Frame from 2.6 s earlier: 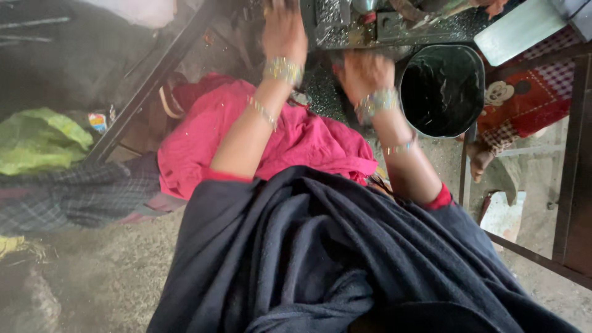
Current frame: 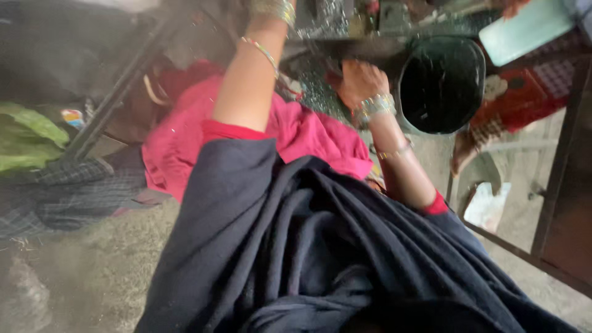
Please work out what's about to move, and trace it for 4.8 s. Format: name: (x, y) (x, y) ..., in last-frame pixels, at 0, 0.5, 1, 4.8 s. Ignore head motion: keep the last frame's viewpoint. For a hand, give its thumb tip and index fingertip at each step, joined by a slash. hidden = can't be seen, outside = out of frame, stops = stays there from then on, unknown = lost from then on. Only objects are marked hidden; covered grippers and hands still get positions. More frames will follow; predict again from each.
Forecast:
bent metal lever handle: (330, 65) (332, 57) (340, 53) (306, 56)
right hand: (326, 84)/(345, 83) (339, 49)/(356, 30) (357, 11)/(368, 2) (297, 65)/(301, 42)

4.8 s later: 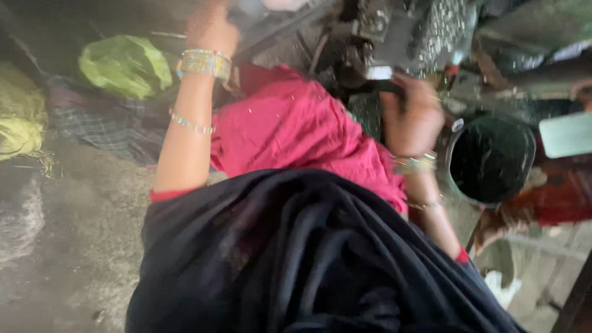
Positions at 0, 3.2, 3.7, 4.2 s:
bent metal lever handle: (396, 90) (400, 110) (399, 102) (414, 109)
right hand: (384, 95)/(396, 77) (389, 126)/(408, 125) (412, 103)/(441, 96) (438, 86)/(448, 84)

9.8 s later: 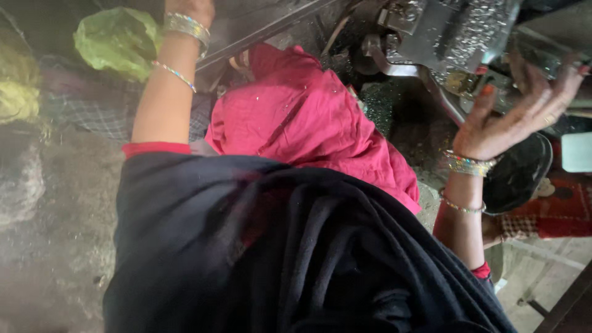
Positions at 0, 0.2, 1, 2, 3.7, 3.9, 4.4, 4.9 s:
bent metal lever handle: (437, 94) (437, 94) (434, 106) (419, 106) (413, 115) (428, 105) (446, 107) (458, 114)
right hand: (495, 83)/(539, 64) (434, 88)/(472, 71) (424, 113)/(441, 109) (404, 120)/(421, 121) (399, 123)/(417, 125) (405, 122)/(426, 120) (445, 93)/(483, 80) (474, 79)/(497, 73)

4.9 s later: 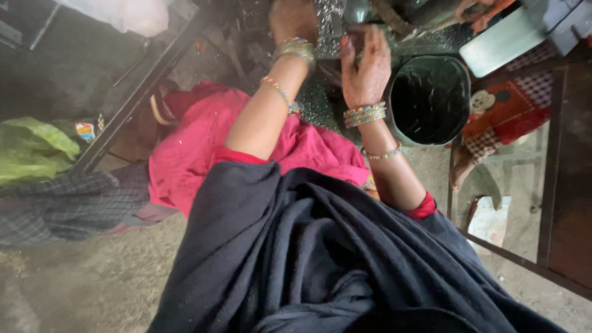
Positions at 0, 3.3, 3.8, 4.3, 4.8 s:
bent metal lever handle: (334, 77) (317, 59) (329, 61) (328, 57) (316, 69)
right hand: (344, 41)/(360, 28) (351, 50)/(350, 48) (360, 53)/(360, 52) (356, 52)/(356, 51) (329, 71)/(333, 71)

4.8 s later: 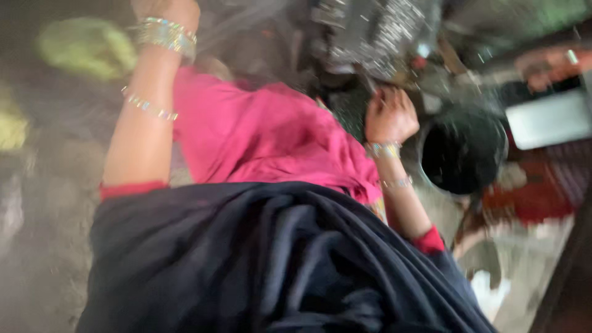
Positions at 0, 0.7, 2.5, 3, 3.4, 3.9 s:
bent metal lever handle: (368, 85) (369, 95) (363, 92) (370, 85) (375, 94) (359, 115)
flat dark metal plate: hidden (343, 28) hidden hidden (333, 28) (344, 9)
left hand: (208, 3)/(205, 6) (352, 53)/(353, 39) (360, 19)/(364, 8) (384, 32)/(395, 14) (350, 57)/(357, 37) (354, 49)/(353, 37)
right hand: (379, 91)/(383, 93) (365, 113)/(382, 101) (367, 105)/(387, 97) (388, 75)/(414, 64) (390, 80)/(397, 80) (356, 127)/(373, 126)

